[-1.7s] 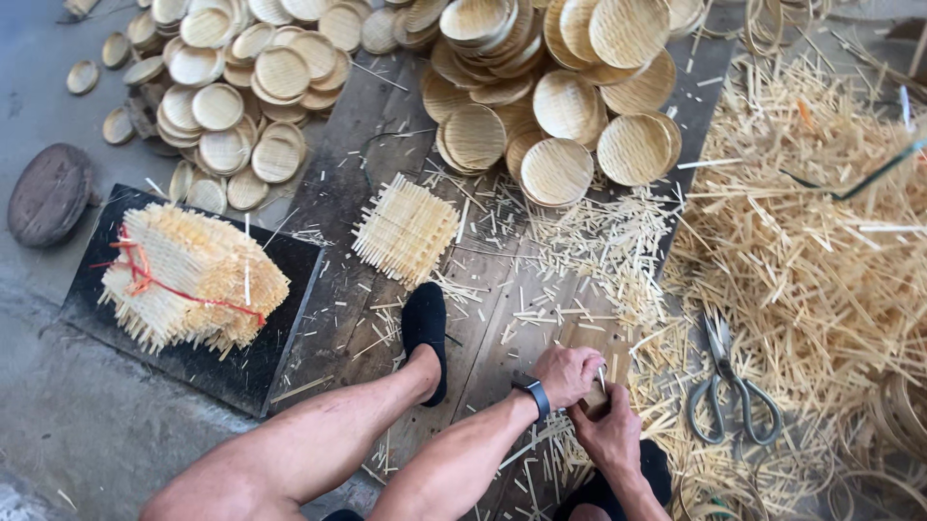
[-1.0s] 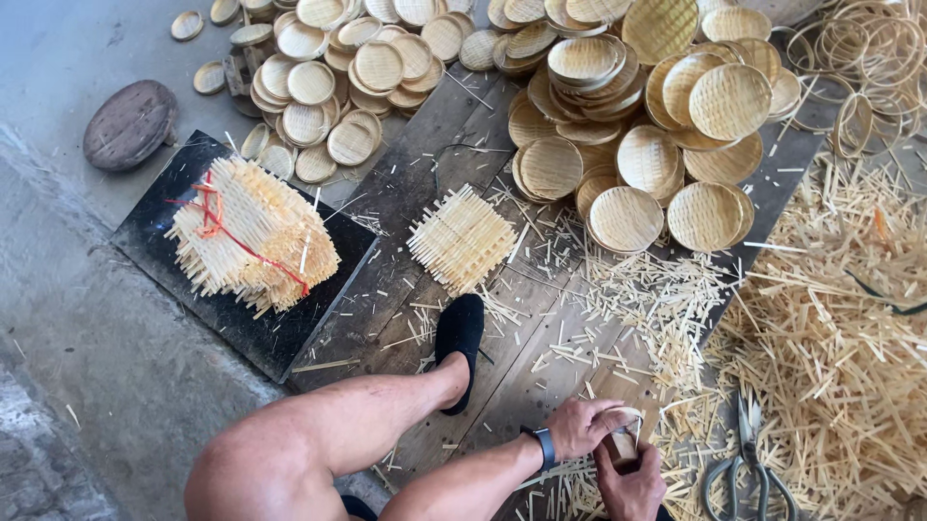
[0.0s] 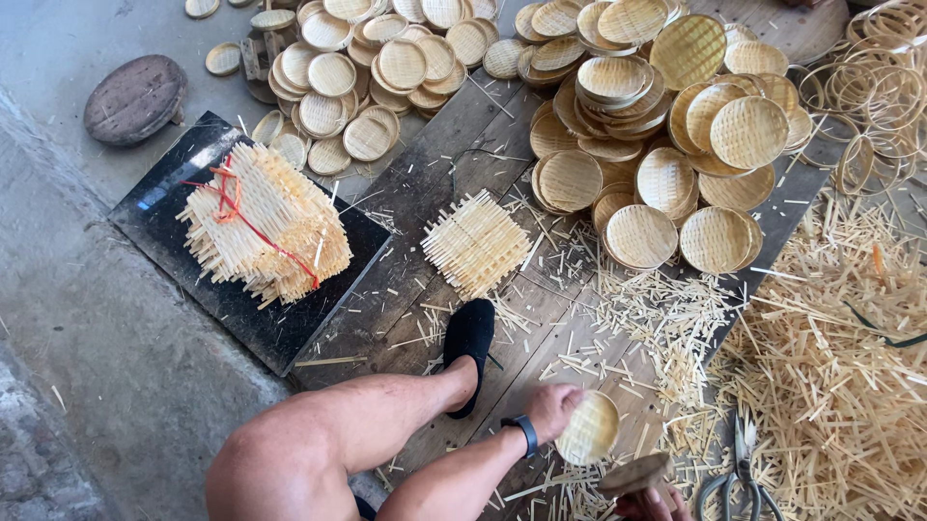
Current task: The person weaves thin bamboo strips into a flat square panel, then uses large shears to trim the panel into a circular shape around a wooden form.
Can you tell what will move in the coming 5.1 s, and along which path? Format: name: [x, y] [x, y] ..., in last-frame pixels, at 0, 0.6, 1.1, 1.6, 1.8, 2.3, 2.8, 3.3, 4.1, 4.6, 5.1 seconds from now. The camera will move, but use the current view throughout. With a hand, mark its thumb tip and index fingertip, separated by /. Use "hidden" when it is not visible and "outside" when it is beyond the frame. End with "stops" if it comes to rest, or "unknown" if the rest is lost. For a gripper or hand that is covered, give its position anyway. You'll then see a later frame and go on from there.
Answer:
large metal shears: [743, 470] [743, 470] [743, 470] [717, 470] [718, 488] [732, 496] [695, 492] [676, 489] [711, 468] stops
round wooden form with block handle: [634, 480] [641, 495] [604, 446] stops
round woven bamboo tray: [587, 427] [567, 423] [558, 396] [576, 393] [592, 401] [598, 426] [587, 432] [581, 431] [574, 428] [758, 50] hidden
left hand: [585, 391]/[583, 395] [553, 391]/[552, 382] [546, 369]/[551, 360] [572, 357]/[577, 351] [594, 365]/[600, 361] [611, 384]/[614, 380] [603, 392]/[605, 390] [595, 392]/[597, 392] [588, 392]/[584, 389] [660, 211]/[642, 226] [449, 270]/[425, 257]
right hand: [635, 469]/[639, 468] [626, 475]/[647, 486] [641, 462]/[647, 472] [683, 497]/[724, 496] [684, 520]/outside [696, 514]/[731, 514] [666, 514]/[699, 515] [660, 510]/outside [677, 495]/[713, 490] [624, 492]/[630, 486] [621, 494]/[626, 490]

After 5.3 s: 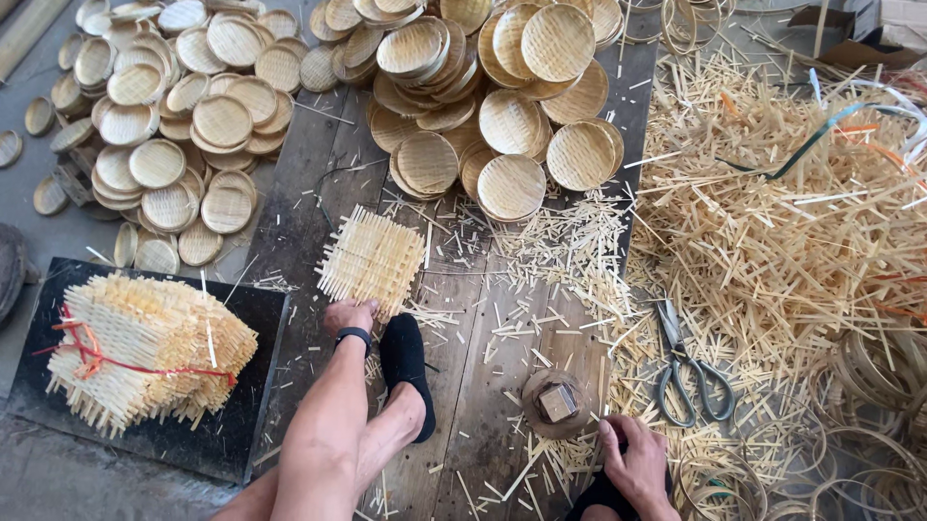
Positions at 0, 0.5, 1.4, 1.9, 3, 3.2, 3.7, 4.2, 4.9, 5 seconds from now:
round wooden form with block handle: [555, 404] [546, 403] [568, 358] [558, 367] hidden hidden hidden hidden hidden hidden
woven bamboo panel: [372, 260] [369, 264] [354, 271] [355, 268] [572, 362] [568, 363] [571, 360] [588, 373] stops
thin bamboo ring: hidden hidden hidden hidden hidden hidden hidden [808, 443] [748, 385] [741, 433]
left hand: [375, 303]/[363, 306] [353, 294]/[354, 294] [361, 307]/[351, 314] [337, 303]/[337, 306] [510, 366]/[501, 348] [522, 364]/[517, 351] [524, 363]/[516, 349] [505, 342]/[481, 323] [726, 396]/[746, 394] [716, 402]/[743, 406]
right hand: [600, 423]/[606, 418] [554, 401]/[570, 376] [584, 375]/[580, 369] [601, 400]/[595, 403] [593, 382]/[601, 372] [590, 383]/[597, 371] [591, 381]/[601, 367] [772, 440]/[787, 430] [770, 447]/[784, 425] [780, 477]/[787, 437]

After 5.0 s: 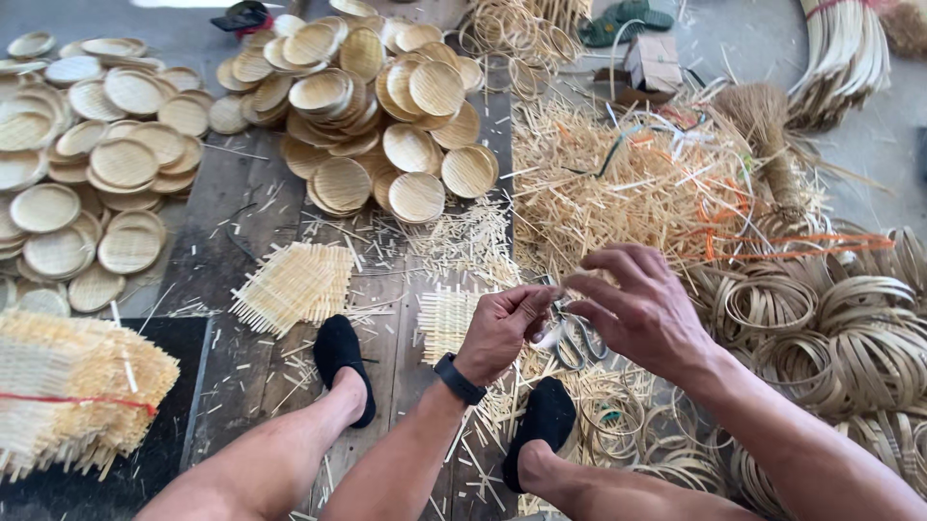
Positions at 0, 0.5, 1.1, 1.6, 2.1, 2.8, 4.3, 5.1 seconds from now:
woven bamboo panel: [450, 324] [450, 324] [450, 324] [450, 324] [450, 324] [450, 324] [461, 337] [470, 327]
thin bamboo ring: [558, 301] [529, 389] [498, 303] [486, 316] [476, 313] [462, 326] [472, 347] [474, 344]
left hand: [543, 293]/[561, 295] [490, 265]/[507, 333] [433, 257]/[463, 273] [449, 273]/[449, 295] [439, 275]/[439, 292] [435, 323]/[430, 319] [442, 338]/[437, 339] [473, 305]/[472, 310]
right hand: [578, 309]/[574, 280] [524, 333]/[519, 325] [527, 267]/[517, 278] [521, 269]/[523, 302] [507, 278]/[508, 300] [491, 318]/[495, 314] [497, 340]/[501, 336] [465, 368]/[459, 384]

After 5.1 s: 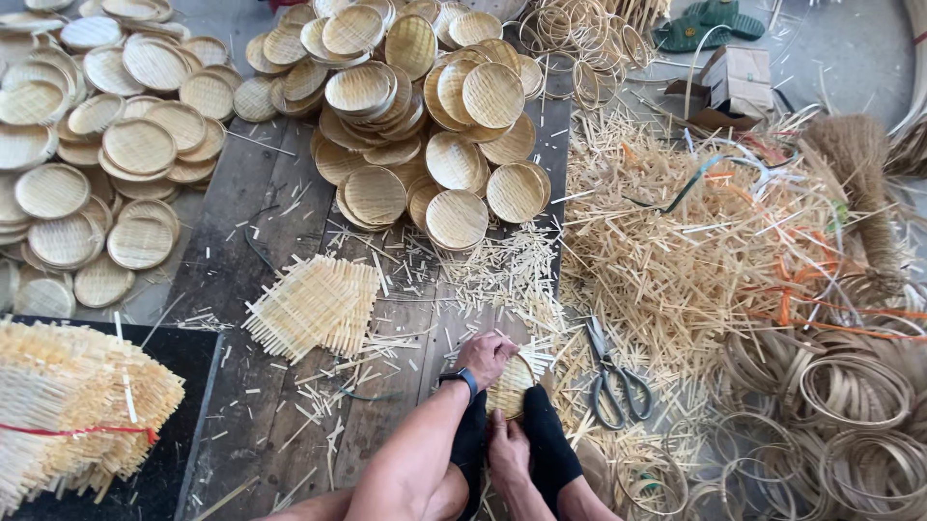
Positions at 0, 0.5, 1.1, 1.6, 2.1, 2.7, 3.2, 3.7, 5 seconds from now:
large metal shears: [608, 372] [608, 372] [608, 372] [587, 365] [580, 383] [560, 392] [556, 386] stops
round wooden form with block handle: hidden hidden [516, 370] [495, 383] [493, 373] [503, 375] [497, 378] [494, 377] [489, 378]
woven bamboo panel: [513, 379] [506, 375] [532, 365] [521, 368] [513, 351] [525, 350] [524, 356] stops
thin bamboo ring: [508, 385] [506, 381] [519, 368] [498, 382] [494, 367] [505, 367] [503, 372] stops
left hand: [514, 345]/[511, 349] [514, 347]/[502, 352] [510, 382]/[508, 359] [511, 399]/[501, 363] [501, 383]/[515, 361] [515, 384]/[504, 346] [512, 387]/[503, 355] [515, 389]/[511, 354] [491, 398]/[508, 369]
right hand: [495, 409]/[486, 424] [524, 367]/[526, 373] [648, 384]/[667, 387] [583, 414]/[609, 391] [584, 421]/[595, 415] [580, 407]/[595, 401] [585, 399]/[594, 391] [575, 395]/[594, 391] [566, 399]/[589, 385]

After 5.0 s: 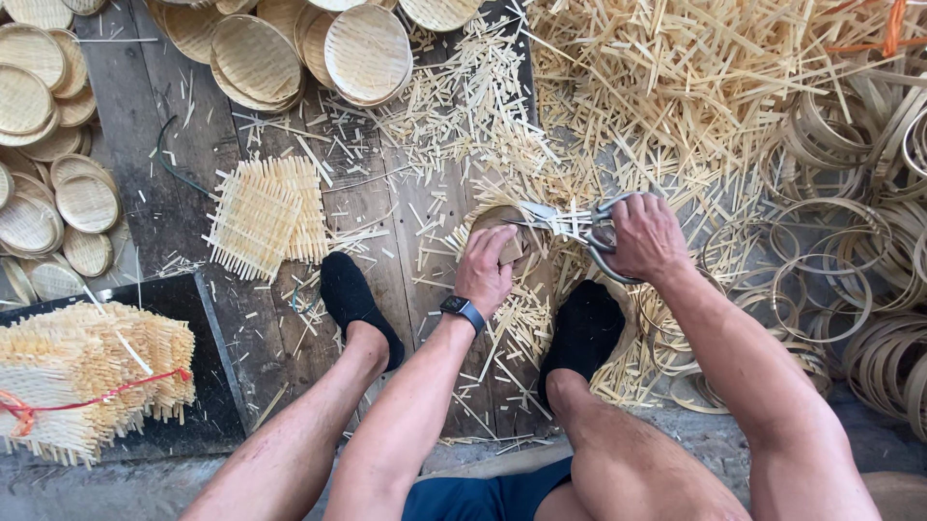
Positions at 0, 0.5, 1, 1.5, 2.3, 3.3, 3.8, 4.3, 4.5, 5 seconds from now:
large metal shears: [579, 224] [568, 229] [566, 226] [567, 229] [559, 230] [652, 179] stops
round wooden form with block handle: [501, 237] [505, 241] [505, 246] [499, 246] [508, 255] [522, 260] stops
woven bamboo panel: [503, 227] [506, 231] [507, 238] [501, 240] [509, 250] hidden hidden hidden hidden hidden
thin bamboo ring: [501, 236] [505, 239] [505, 245] [500, 246] [507, 254] [521, 257] [520, 261] [519, 263] [517, 265] [519, 257]
left hand: [502, 264]/[513, 230] [518, 261]/[527, 235] [502, 265]/[513, 232] [509, 264]/[515, 232] [495, 273]/[518, 242] [492, 244]/[478, 238] [490, 264]/[484, 255] [495, 254]/[490, 239] [512, 241]/[508, 229] [483, 276]/[480, 271]
right hand: [598, 239]/[627, 214] [589, 241]/[621, 220] [581, 240]/[613, 217] [593, 238]/[617, 224] [576, 247]/[609, 220] [557, 254]/[560, 251] [554, 246]/[553, 245] [551, 249]/[554, 245] [550, 250]/[551, 247] [551, 264]/[557, 261]

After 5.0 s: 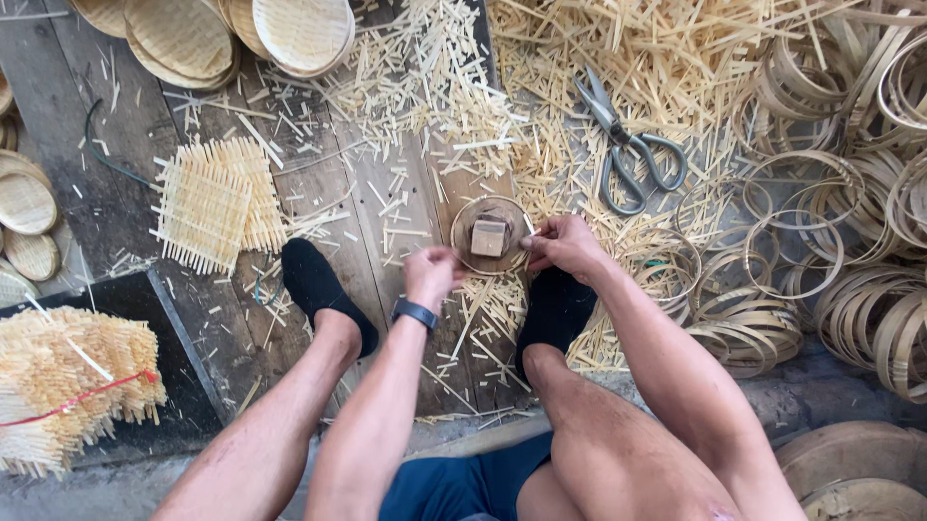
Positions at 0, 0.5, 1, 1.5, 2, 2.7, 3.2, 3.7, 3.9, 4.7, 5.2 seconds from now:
round wooden form with block handle: [490, 236] [490, 236] [471, 230] [513, 232] [458, 220] [459, 211] hidden hidden hidden hidden hidden
woven bamboo panel: hidden hidden [468, 212] [240, 5] hidden hidden hidden hidden hidden hidden hidden
thin bamboo ring: [490, 234] [492, 236] [469, 215] [240, 5] hidden hidden hidden hidden hidden hidden hidden
woven bamboo panel: [204, 210] [204, 210] [204, 210] [204, 210] [204, 210] [180, 186] [456, 234] [456, 233] [456, 235] [440, 228] [440, 228]
thin bamboo ring: hidden hidden hidden hidden hidden hidden hidden hidden hidden [774, 217] [511, 244]
left hand: [453, 256]/[451, 251] [476, 263]/[471, 259] [453, 216]/[457, 202] [172, 49]/[244, 50] [428, 204]/[425, 196] [194, 209]/[183, 203] [426, 256]/[414, 235] [426, 245]/[419, 231] [429, 248]/[418, 230] [374, 228]/[341, 220] [474, 200]/[491, 189]
right hand: [522, 240]/[528, 236] [524, 236]/[536, 233] [473, 234]/[479, 232] [538, 219]/[525, 222] [478, 214]/[479, 220] [512, 211]/[503, 215] [507, 214]/[496, 205] [488, 232]/[493, 207] [488, 233]/[496, 206] [702, 209]/[728, 204] [507, 286]/[515, 269]

